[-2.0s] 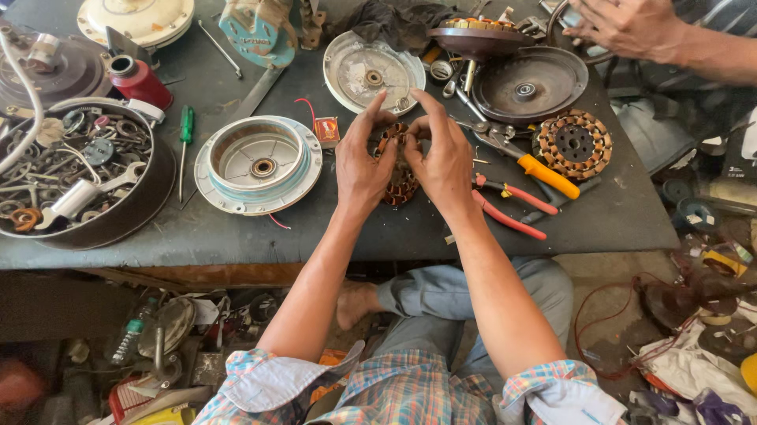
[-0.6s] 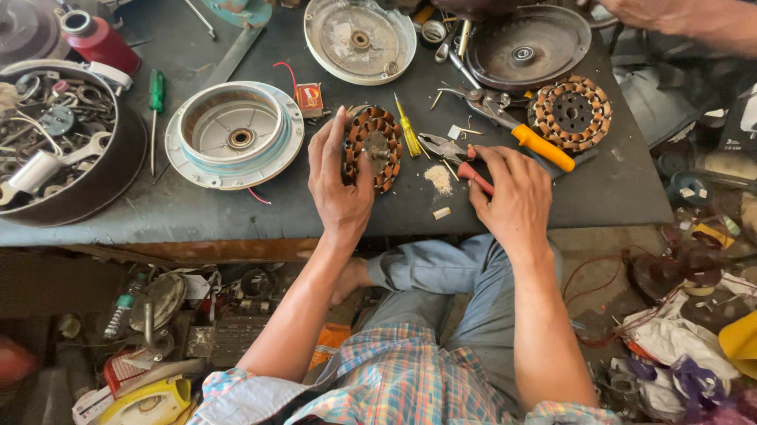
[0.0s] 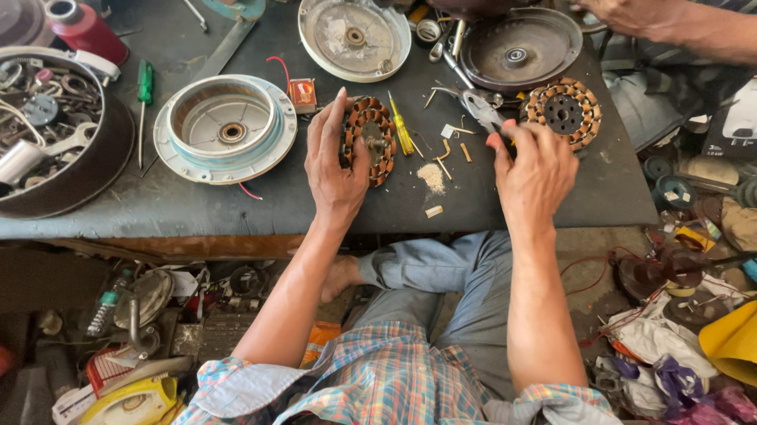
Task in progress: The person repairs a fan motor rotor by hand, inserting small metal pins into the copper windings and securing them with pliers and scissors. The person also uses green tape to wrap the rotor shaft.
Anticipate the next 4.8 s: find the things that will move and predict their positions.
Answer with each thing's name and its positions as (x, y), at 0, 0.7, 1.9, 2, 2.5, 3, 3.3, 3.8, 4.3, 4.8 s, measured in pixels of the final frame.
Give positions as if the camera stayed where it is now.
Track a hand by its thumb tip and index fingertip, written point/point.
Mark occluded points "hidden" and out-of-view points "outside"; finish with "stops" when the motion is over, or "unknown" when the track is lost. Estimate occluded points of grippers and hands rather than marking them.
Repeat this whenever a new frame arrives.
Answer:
red-handled pliers: (497, 125) (505, 155) stops
small thin pin: hidden hidden hidden hidden hidden (433, 115) (436, 132) (362, 106) (368, 112) (372, 115)
left hand: (356, 140)/(340, 92) (356, 141)/(334, 93) (359, 136)/(338, 84) (359, 136)/(338, 84) (360, 135)/(337, 81) (361, 134)/(339, 81) (367, 136)/(339, 76) (372, 127)/(326, 66) stops
right hand: (492, 139)/(508, 127) (425, 137)/(429, 135) (428, 143)/(432, 142) (427, 140)/(430, 135) (414, 135)/(414, 128) (420, 120)/(423, 117) (427, 101)/(424, 103) (364, 109)/(363, 103) (378, 122)/(377, 111) (380, 118)/(384, 101)

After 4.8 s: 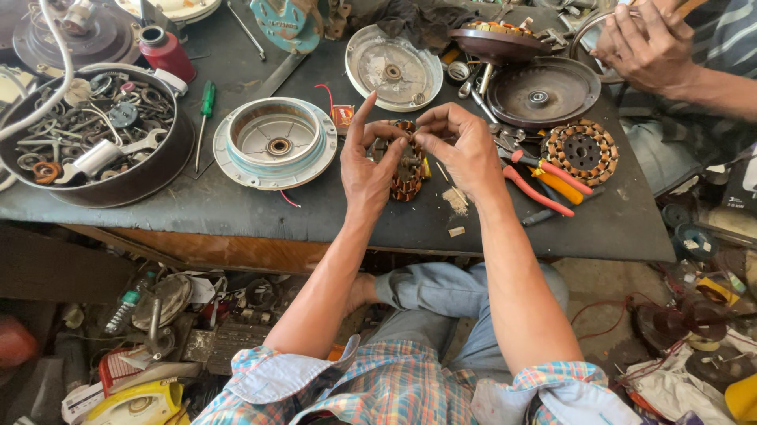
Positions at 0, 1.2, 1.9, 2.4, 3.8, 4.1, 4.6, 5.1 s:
copper-wound fan rotor: (400, 163) (403, 167) (405, 169) (406, 168) (410, 168) stops
left hand: (408, 141)/(373, 90) (402, 142)/(376, 93) (398, 145)/(382, 97) (396, 145)/(384, 97) (399, 141)/(405, 86) (399, 143)/(407, 87) stops

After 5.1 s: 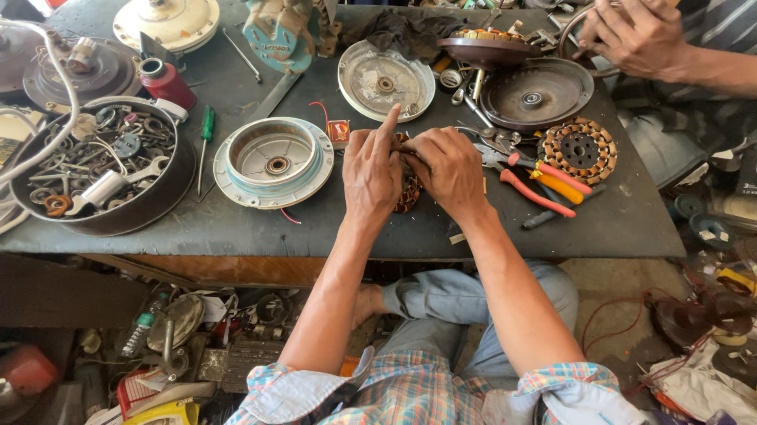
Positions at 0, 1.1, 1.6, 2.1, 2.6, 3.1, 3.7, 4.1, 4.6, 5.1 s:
right hand: (403, 157)/(408, 147) (405, 156)/(411, 144) (406, 151)/(404, 150) (406, 155)/(411, 142) (409, 150)/(409, 151) (407, 156)/(411, 143) (411, 141)/(406, 150) (405, 155)/(413, 143) (413, 141)/(408, 147) (409, 151)/(413, 145)

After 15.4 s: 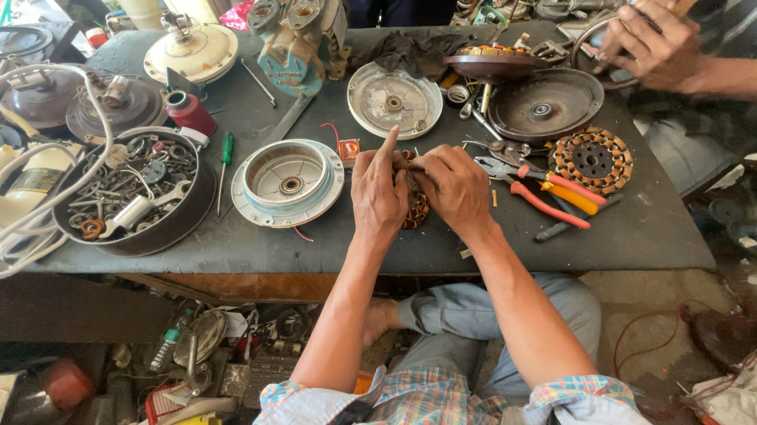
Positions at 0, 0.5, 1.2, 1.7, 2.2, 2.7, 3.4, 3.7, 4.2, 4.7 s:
copper-wound fan rotor: (413, 191) (414, 191) (413, 191) (407, 191) (405, 193) (417, 196) (500, 250) (539, 281) (492, 253) (428, 226)
left hand: (400, 171)/(391, 126) (401, 171)/(392, 126) (401, 171)/(392, 125) (397, 173)/(377, 127) (393, 198)/(362, 146) (409, 194)/(391, 146) (475, 272)/(423, 172) (513, 315)/(468, 199) (469, 277)/(419, 184) (413, 230)/(374, 164)
right hand: (413, 172)/(417, 164) (414, 166)/(415, 167) (411, 171)/(416, 164) (417, 166)/(419, 161) (425, 170)/(415, 152) (447, 201)/(452, 176) (569, 231)/(558, 201) (609, 258)/(587, 221) (536, 236)/(530, 206) (455, 210)/(454, 188)

